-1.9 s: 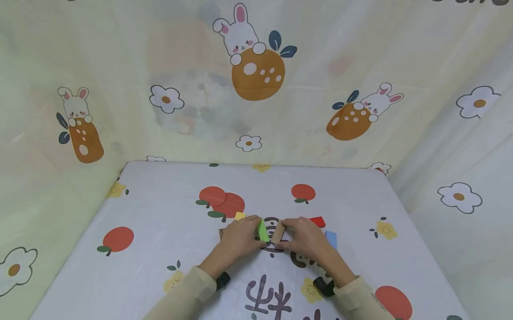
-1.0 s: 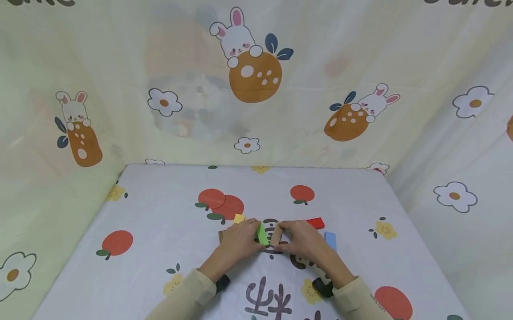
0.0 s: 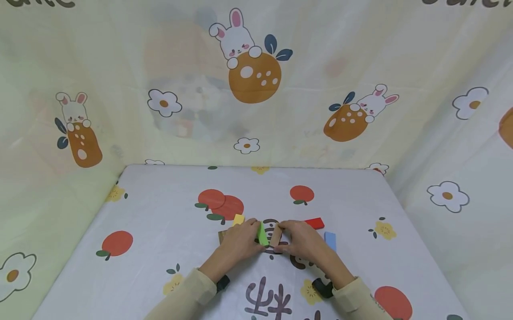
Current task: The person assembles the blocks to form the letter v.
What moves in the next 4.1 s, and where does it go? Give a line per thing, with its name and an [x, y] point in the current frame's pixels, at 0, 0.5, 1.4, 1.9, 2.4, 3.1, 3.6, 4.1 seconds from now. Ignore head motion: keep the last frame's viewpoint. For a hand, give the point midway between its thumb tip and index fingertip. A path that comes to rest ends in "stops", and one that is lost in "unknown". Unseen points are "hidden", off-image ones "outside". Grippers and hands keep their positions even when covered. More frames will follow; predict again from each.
red block: [315, 224] [315, 224] [309, 224] [311, 224] [310, 224] [311, 224] [312, 223] [304, 215]
left hand: [271, 235] [271, 234] [282, 244] [283, 252] [283, 253] [285, 258] [285, 258] unknown
right hand: [283, 237] [284, 236] [314, 219] [318, 226] [318, 227] [318, 227] [319, 225] [312, 215]

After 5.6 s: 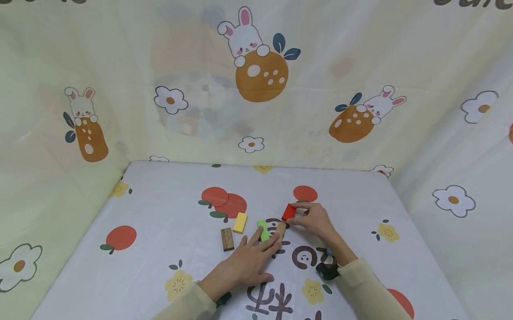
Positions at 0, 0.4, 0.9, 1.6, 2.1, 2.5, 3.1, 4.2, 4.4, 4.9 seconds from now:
right hand: [297, 212] [295, 213] [294, 213] [294, 213] [293, 214] [293, 214] [293, 214] [314, 218] [322, 229] [336, 241]

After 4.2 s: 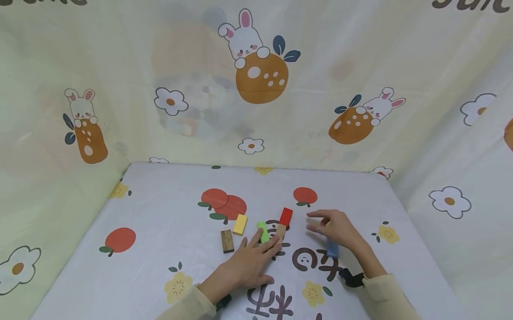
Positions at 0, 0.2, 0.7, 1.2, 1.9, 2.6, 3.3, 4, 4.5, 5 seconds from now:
blue block: [333, 248] [333, 248] [333, 248] [333, 245] [326, 237] [308, 221] [298, 210] [296, 206] [292, 203] [290, 201]
right hand: [314, 220] [322, 230] [336, 243] [339, 245] [333, 237] [316, 220] [307, 209] [304, 204] [301, 201] [299, 200]

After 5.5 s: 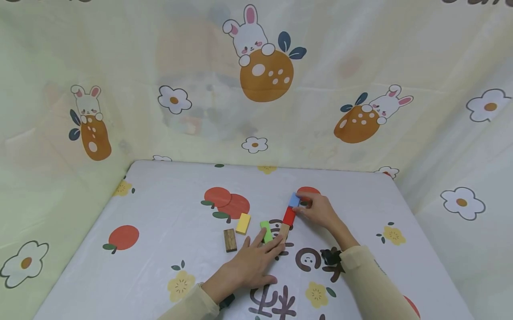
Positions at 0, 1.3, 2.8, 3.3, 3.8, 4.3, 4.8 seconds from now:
right hand: [302, 200] [302, 201] [302, 200] [301, 203] [293, 218] [292, 221] [293, 222]

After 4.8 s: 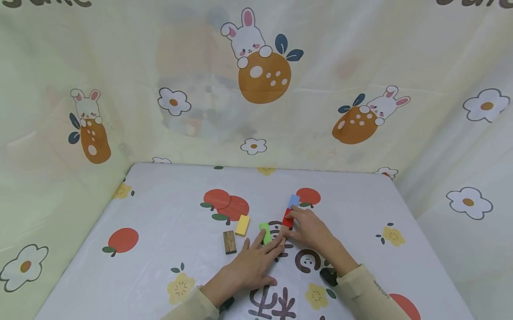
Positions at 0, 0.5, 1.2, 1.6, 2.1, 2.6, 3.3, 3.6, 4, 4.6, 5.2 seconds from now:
yellow block: [242, 225] [242, 225] [242, 225] [242, 225] [243, 225] [243, 225] [243, 225] [243, 225] [243, 222] [247, 212] [251, 209]
left hand: [291, 261] [292, 259] [265, 221] [252, 222] [249, 223] [251, 223] [252, 223] [252, 224] [251, 221] [256, 211] [260, 208]

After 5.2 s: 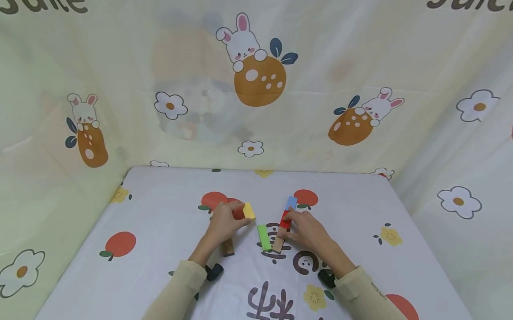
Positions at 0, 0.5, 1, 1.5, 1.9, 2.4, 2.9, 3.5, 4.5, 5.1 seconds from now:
yellow block: [248, 212] [255, 212] [258, 214] stops
left hand: [257, 210] [264, 212] [267, 213] [267, 215] [267, 216] [267, 216] [267, 217] [267, 217] [267, 212] [258, 217]

